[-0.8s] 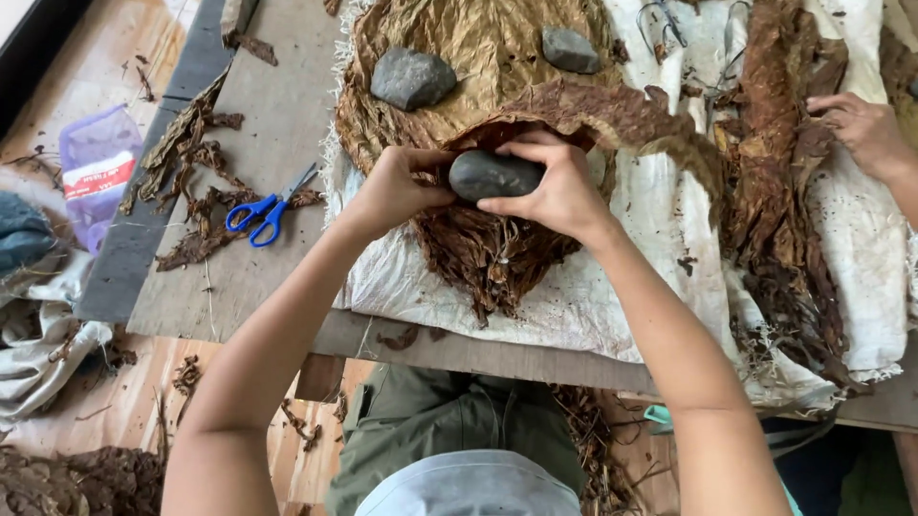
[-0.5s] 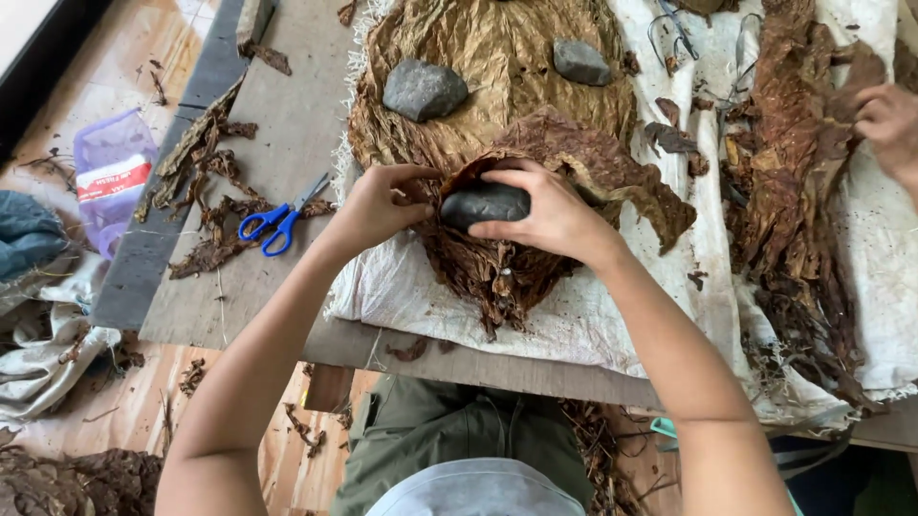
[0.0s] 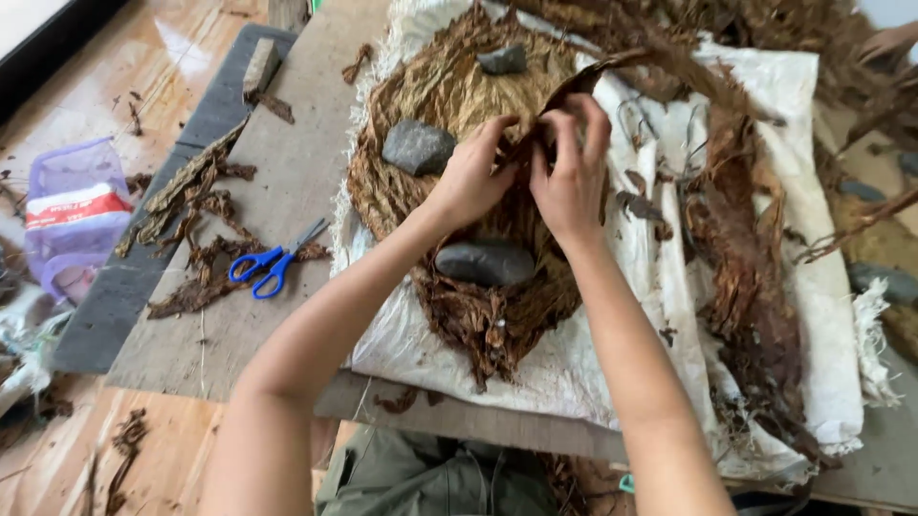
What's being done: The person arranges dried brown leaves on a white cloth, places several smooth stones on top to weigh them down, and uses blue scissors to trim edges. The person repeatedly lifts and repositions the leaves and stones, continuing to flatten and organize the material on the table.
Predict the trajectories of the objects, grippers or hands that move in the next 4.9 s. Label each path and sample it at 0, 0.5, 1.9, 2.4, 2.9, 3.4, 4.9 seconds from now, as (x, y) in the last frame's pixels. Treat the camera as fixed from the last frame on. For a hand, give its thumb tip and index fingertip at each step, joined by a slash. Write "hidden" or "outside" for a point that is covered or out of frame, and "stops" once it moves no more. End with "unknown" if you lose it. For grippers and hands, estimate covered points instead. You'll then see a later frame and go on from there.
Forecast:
large dried brown leaf: (595, 83) (504, 144) (516, 145) (492, 175) (483, 175) (488, 169) (479, 187)
left hand: (515, 166)/(517, 121) (473, 108)/(464, 118) (448, 83)/(439, 101) (431, 105)/(425, 118) (421, 121)/(441, 116) (482, 156)/(495, 139) (424, 170)/(435, 130)
right hand: (535, 139)/(551, 118) (559, 113)/(557, 111) (615, 133)/(611, 130) (566, 158)/(577, 133) (453, 162)/(460, 136) (489, 79)/(485, 75) (444, 159)/(463, 87)

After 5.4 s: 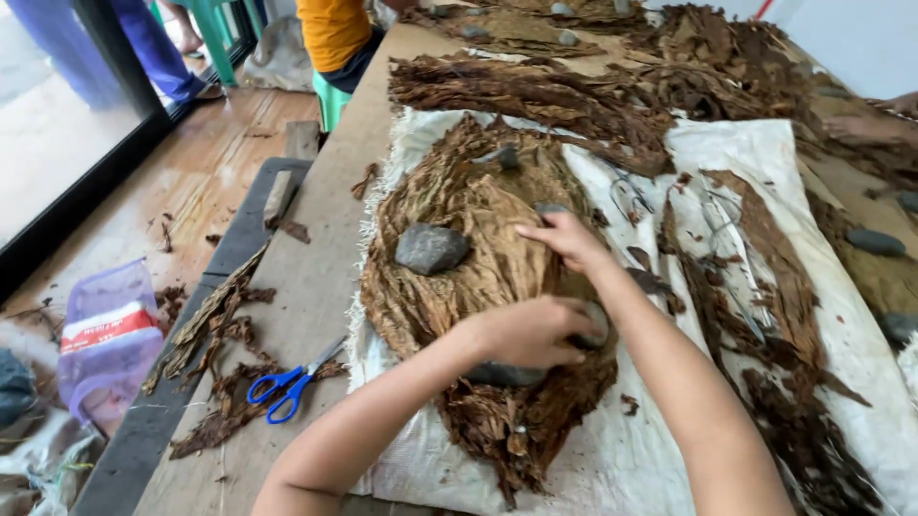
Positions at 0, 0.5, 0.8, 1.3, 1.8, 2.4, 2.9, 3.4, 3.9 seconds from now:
large dried brown leaf: (495, 258) (492, 263) (502, 270) (524, 282) (498, 251) (502, 273) (514, 272) (494, 287) (492, 275)
dark gray wedge-shaped stone: (552, 212) (552, 212) (552, 212) (552, 212) (552, 212) (560, 206) (620, 233) (572, 265) (577, 267)
pale round stone: (590, 324) (579, 323) (615, 388) (513, 275) (567, 314) (568, 299) stops
left hand: (581, 354)/(586, 336) (578, 341)/(579, 312) (583, 395)/(637, 363) (514, 304)/(514, 254) (565, 324)/(572, 290) (545, 244)/(546, 224) (558, 244)/(558, 243) (563, 246)/(569, 245) (475, 163)/(458, 168)
right hand: (514, 230)/(519, 222) (541, 244)/(545, 235) (565, 243)/(562, 244) (560, 264)/(564, 276) (570, 265)/(576, 271) (542, 223)/(546, 203) (610, 269)/(616, 209) (563, 303)/(563, 245) (552, 218)/(553, 210)

